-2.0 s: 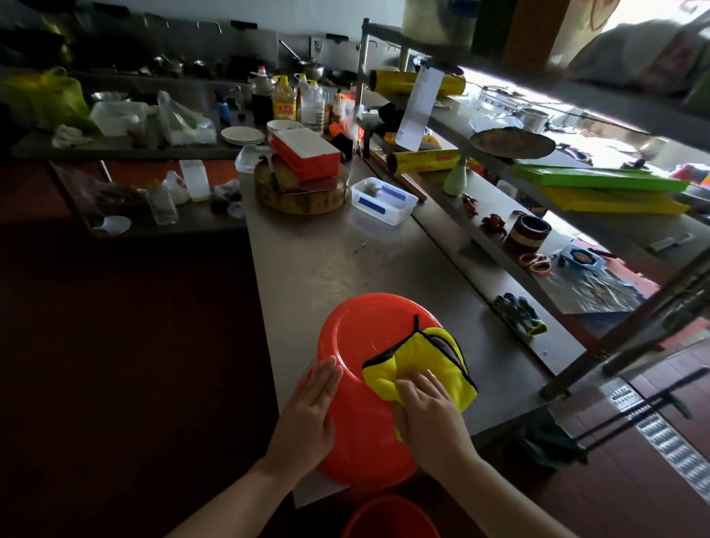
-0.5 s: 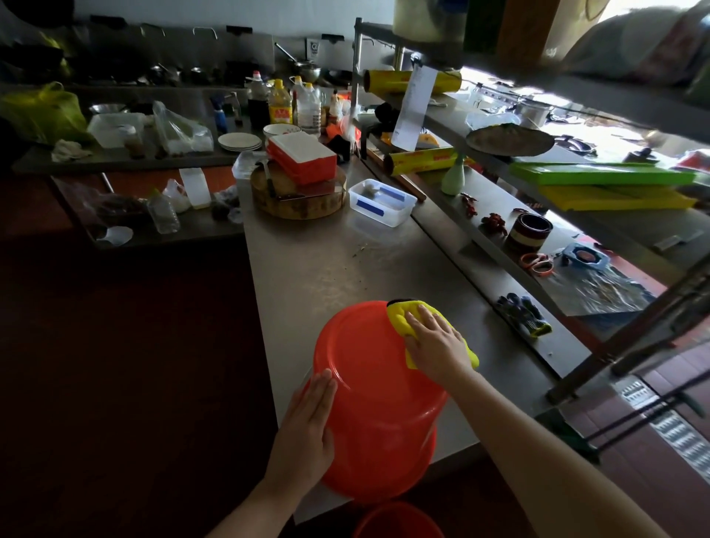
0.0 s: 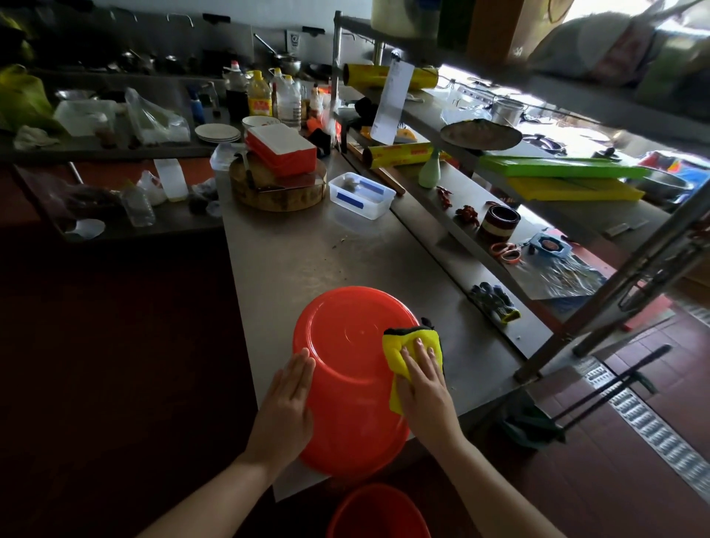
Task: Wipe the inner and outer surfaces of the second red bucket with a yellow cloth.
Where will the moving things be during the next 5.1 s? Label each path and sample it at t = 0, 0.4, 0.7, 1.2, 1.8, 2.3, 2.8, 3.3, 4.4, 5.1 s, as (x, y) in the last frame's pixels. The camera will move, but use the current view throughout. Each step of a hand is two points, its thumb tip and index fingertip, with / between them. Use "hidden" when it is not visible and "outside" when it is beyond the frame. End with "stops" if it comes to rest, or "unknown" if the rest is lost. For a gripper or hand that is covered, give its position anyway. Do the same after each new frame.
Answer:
yellow cloth with black trim: (412, 361) (394, 371) (376, 362) (353, 329) (394, 307) (386, 326) (384, 334) (360, 332) (423, 273) (500, 347)
left hand: (303, 403)/(308, 361) (305, 401)/(299, 355) (303, 397)/(299, 353) (294, 404)/(290, 353) (300, 403)/(308, 355) (316, 377)/(327, 331) (367, 344)/(374, 321) (430, 324)/(408, 314) (429, 295)/(423, 265) (518, 351)/(507, 353)
right hand: (398, 378)/(400, 349) (360, 413)/(356, 378) (331, 404)/(319, 372) (293, 336)/(292, 315) (352, 305)/(352, 283) (380, 365)/(345, 337) (427, 347)/(419, 332) (434, 321)/(435, 337) (464, 248)/(464, 253) (556, 329)/(557, 337)

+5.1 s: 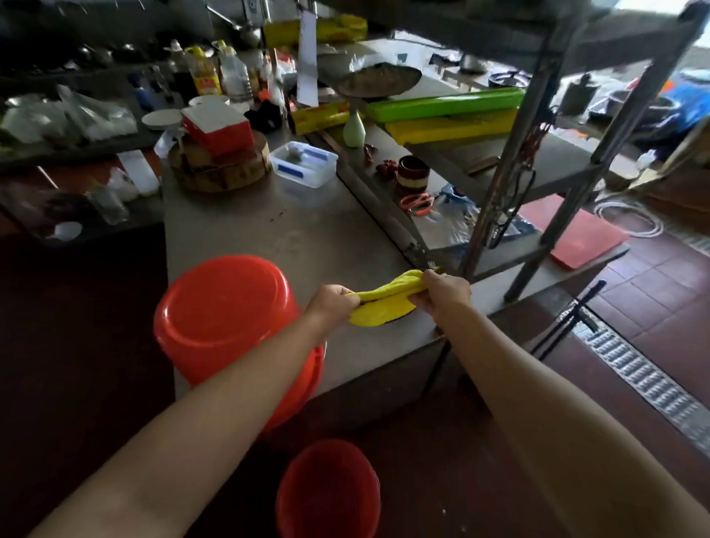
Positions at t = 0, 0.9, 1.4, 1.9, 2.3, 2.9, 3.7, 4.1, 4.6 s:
red plastic bucket with wire handle: (236, 338) (236, 338) (236, 338) (236, 338) (250, 341) (232, 321) (227, 356) (236, 371) (246, 403)
yellow cloth with black trim: (386, 300) (383, 336) (378, 337) stops
left hand: (359, 301)/(358, 304) (351, 331)/(357, 326) (359, 370)/(362, 349) (310, 265)/(308, 247) (224, 312)/(196, 288) (184, 310)/(124, 301) (140, 326)/(141, 330) (157, 333)/(155, 333) (191, 349)/(156, 333)
right hand: (421, 275)/(423, 283) (410, 308)/(412, 316) (416, 332)/(412, 332) (342, 252)/(341, 253) (263, 294)/(274, 262) (261, 252)/(276, 262) (223, 284)/(232, 286) (216, 304)/(225, 299) (203, 334)/(223, 283)

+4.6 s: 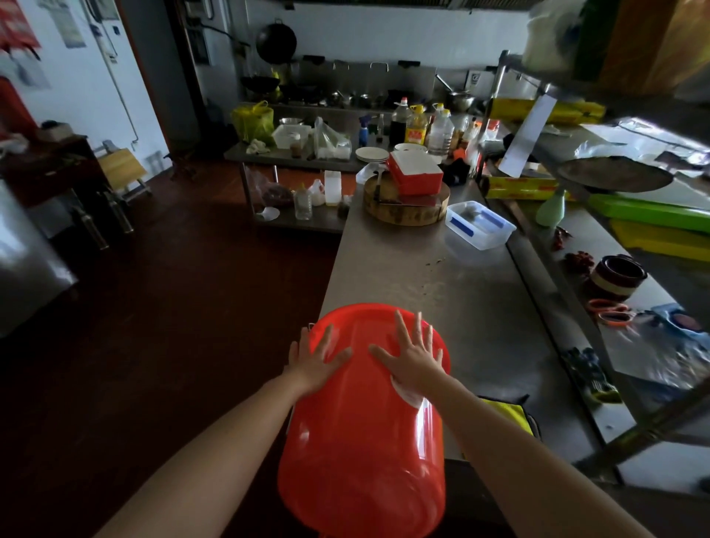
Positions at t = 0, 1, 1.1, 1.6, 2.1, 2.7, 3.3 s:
red plastic bucket with wire handle: (366, 422) (362, 474) (372, 480) outside outside outside outside
left hand: (353, 351)/(330, 323) (355, 376)/(339, 344) (354, 390)/(344, 353) (416, 457)/(383, 434) outside outside outside
right hand: (369, 345)/(396, 308) (375, 406)/(401, 394) (385, 422)/(408, 407) outside outside outside outside

